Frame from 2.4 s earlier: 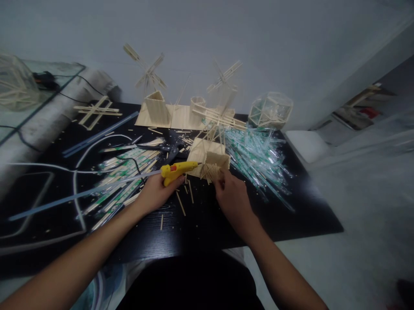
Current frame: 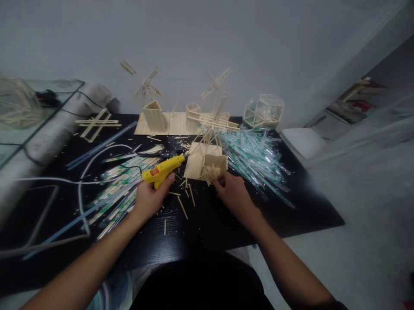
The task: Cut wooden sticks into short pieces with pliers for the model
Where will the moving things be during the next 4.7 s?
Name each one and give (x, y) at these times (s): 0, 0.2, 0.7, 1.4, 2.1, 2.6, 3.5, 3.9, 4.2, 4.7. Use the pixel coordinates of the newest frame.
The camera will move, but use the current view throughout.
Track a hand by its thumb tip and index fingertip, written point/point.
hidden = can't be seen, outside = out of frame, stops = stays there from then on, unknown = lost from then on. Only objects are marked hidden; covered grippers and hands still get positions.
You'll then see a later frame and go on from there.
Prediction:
yellow hot glue gun: (162, 170) (162, 170) (163, 169) (163, 169) (168, 172) (163, 166) (169, 175) (172, 176) (173, 176) (167, 176)
short wooden stick: (192, 195) (192, 195) (192, 196) (193, 196) (197, 203) (179, 231) (191, 192) (189, 201) (189, 202) (204, 183)
left hand: (172, 177)/(169, 183) (172, 176)/(169, 182) (173, 175)/(169, 183) (173, 176)/(170, 180) (172, 178)/(174, 183) (170, 171)/(172, 177) (186, 186)/(179, 183) (190, 191)/(183, 188) (191, 191)/(183, 189) (168, 182)/(171, 192)
right hand: (216, 180)/(216, 183) (214, 178)/(216, 177) (195, 206)/(187, 199) (195, 206)/(190, 193) (203, 205)/(202, 196) (188, 226)/(188, 223) (192, 205)/(194, 196) (188, 220)/(186, 185) (191, 224)/(186, 187) (204, 200)/(201, 169)

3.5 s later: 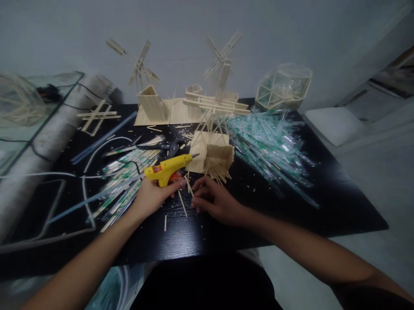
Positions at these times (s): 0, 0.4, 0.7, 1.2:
short wooden stick: (190, 189) (189, 198) (189, 199) (205, 178)
left hand: (186, 182)/(179, 177) (190, 187)/(182, 183) (190, 187)/(183, 184) (165, 178)/(170, 187)
right hand: (192, 202)/(195, 193) (188, 219)/(186, 180) (190, 223)/(185, 183) (204, 198)/(202, 162)

